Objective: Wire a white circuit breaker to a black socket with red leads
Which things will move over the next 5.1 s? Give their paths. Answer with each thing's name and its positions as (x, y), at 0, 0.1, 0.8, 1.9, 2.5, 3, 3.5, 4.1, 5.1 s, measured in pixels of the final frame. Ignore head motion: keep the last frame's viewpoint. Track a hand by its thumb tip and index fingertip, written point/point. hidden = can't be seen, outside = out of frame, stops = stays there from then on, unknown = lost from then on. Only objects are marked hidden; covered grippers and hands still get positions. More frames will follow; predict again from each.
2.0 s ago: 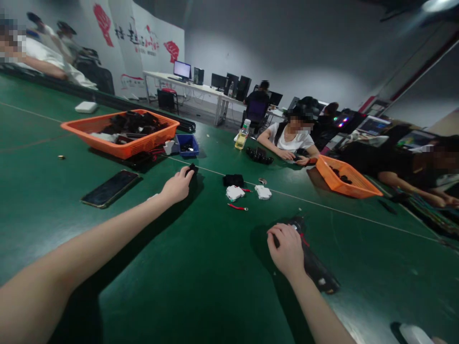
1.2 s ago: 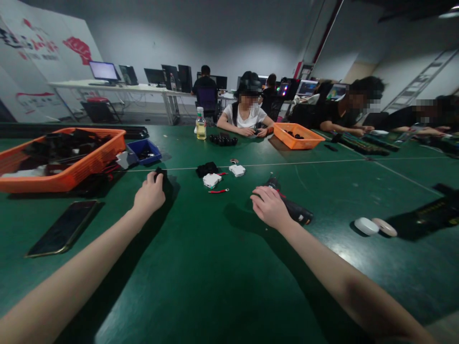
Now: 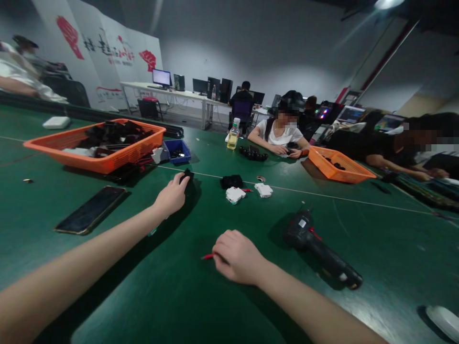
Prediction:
red lead with ring terminal: (210, 256) (197, 296) (206, 291) stops
white circuit breaker: (235, 195) (235, 195) (235, 195) (207, 238) (219, 262) stops
red lead with ring terminal: (247, 190) (247, 190) (247, 190) (247, 190) (235, 189) (238, 195) (234, 208) (227, 229) (240, 261)
right hand: (218, 257)/(217, 257) (204, 292)/(207, 290) (234, 221)/(233, 204) (216, 259)/(206, 238) (233, 204)/(235, 195) (235, 203)/(240, 192) (235, 206)/(235, 207) (240, 234)/(239, 235) (236, 194)/(234, 179)

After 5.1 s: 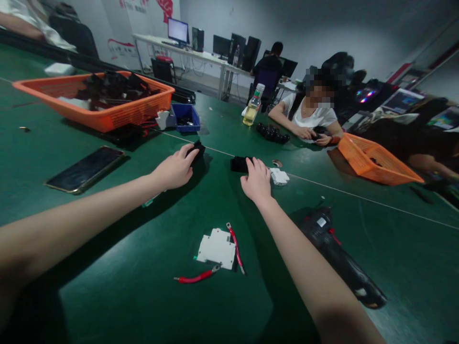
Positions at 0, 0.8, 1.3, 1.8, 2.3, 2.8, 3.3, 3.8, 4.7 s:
black socket: (242, 164) (247, 225) stops
left hand: (191, 168)/(200, 149) (189, 164)/(194, 143) (186, 161)/(189, 142) (189, 161)/(189, 147) (189, 169)/(196, 147) (188, 171)/(199, 150) (187, 170)/(199, 150) (185, 170)/(195, 150) (194, 163)/(192, 151)
right hand: (246, 176)/(246, 158) (250, 232)/(249, 216) stops

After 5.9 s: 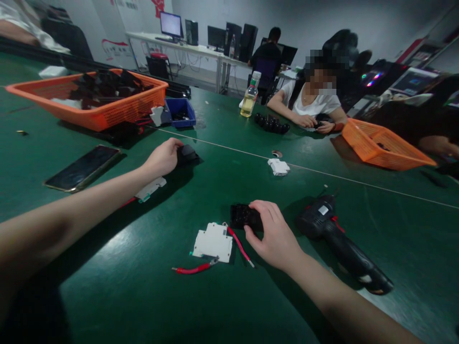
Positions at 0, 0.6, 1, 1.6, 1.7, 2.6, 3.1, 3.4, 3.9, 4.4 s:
black socket: (187, 155) (187, 156) (188, 156) (188, 154) (189, 155) (191, 156) (186, 160) (186, 162) stops
left hand: (177, 146)/(183, 146) (175, 148)/(182, 146) (189, 162)/(187, 146) (183, 162)/(187, 144) (183, 161)/(189, 145) (186, 164)/(194, 146) (195, 163)/(191, 153) (194, 163)/(187, 156) (190, 164)/(186, 161) (185, 161)/(186, 162)

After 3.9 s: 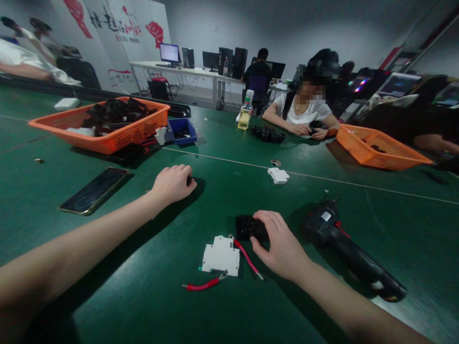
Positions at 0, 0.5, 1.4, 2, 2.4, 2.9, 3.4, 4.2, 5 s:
black socket: (189, 180) (190, 180) (190, 181) (190, 181) (189, 180) (172, 183) (172, 183) (172, 183) (184, 180)
white circuit breaker: hidden hidden hidden hidden hidden (162, 199) (159, 198) (157, 202) (172, 198)
left hand: (194, 180)/(190, 177) (190, 177)/(190, 178) (196, 181)/(193, 178) (196, 181)/(191, 182) (197, 178)/(193, 177) (163, 213)/(170, 207) (157, 221)/(169, 207) (143, 226)/(158, 207) (175, 195)/(184, 176)

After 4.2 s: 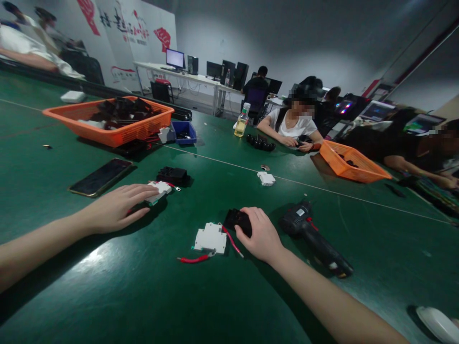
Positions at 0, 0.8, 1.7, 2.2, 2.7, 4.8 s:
black socket: (172, 176) (184, 174) (245, 170) (243, 168) (238, 166) (238, 166)
white circuit breaker: (159, 190) (171, 189) (236, 181) (238, 180) (234, 177) (234, 177)
left hand: (146, 209)/(160, 194) (175, 186)/(183, 171) (243, 177)/(247, 167) (244, 173)/(245, 167) (230, 187)/(236, 184) unknown

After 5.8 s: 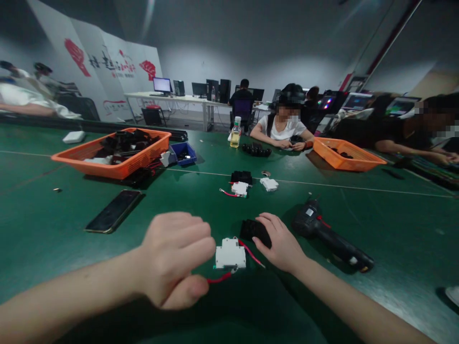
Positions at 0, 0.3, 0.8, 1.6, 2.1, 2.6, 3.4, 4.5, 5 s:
red lead with ring terminal: (219, 280) (219, 280) (222, 279) (224, 278) (222, 279) (225, 270) (226, 272) (207, 225) (207, 231)
white circuit breaker: (230, 254) (230, 254) (230, 254) (230, 254) (230, 254) (230, 254) (230, 254) (243, 271) (260, 249)
red lead with ring terminal: (250, 252) (250, 252) (250, 252) (248, 246) (248, 235) stops
black socket: (255, 232) (266, 222) stops
right hand: (257, 238)/(256, 222) (264, 253)/(258, 238) (264, 270)/(259, 263) (263, 256)/(264, 259) (264, 245)/(267, 250) (265, 246)/(265, 248) (251, 283)/(238, 257) (262, 272)/(247, 259) (261, 255)/(256, 243)

